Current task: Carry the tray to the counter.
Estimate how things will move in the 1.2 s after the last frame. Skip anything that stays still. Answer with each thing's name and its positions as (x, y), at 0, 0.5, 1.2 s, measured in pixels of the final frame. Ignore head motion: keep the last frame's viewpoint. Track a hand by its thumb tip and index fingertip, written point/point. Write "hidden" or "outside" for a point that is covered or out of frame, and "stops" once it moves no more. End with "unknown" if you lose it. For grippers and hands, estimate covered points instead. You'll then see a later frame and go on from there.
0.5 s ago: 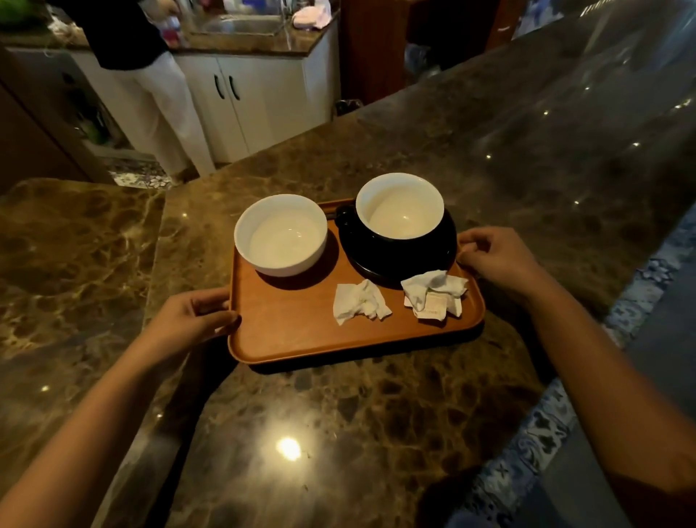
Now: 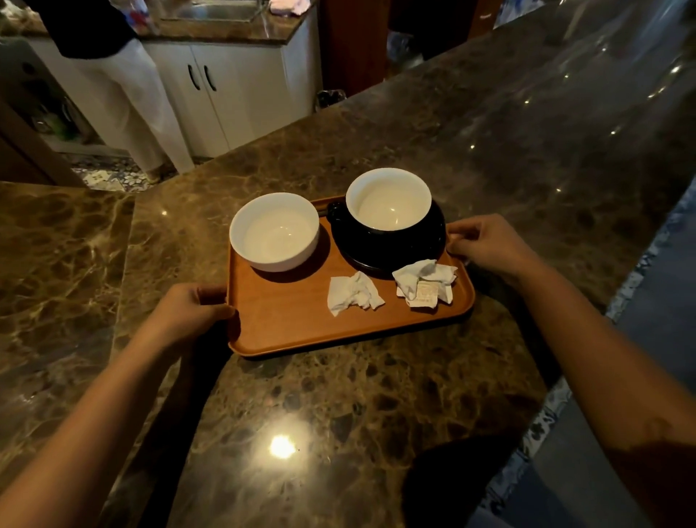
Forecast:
left hand: (232, 309)/(245, 289) (238, 313)/(244, 297) (240, 296)/(247, 291)

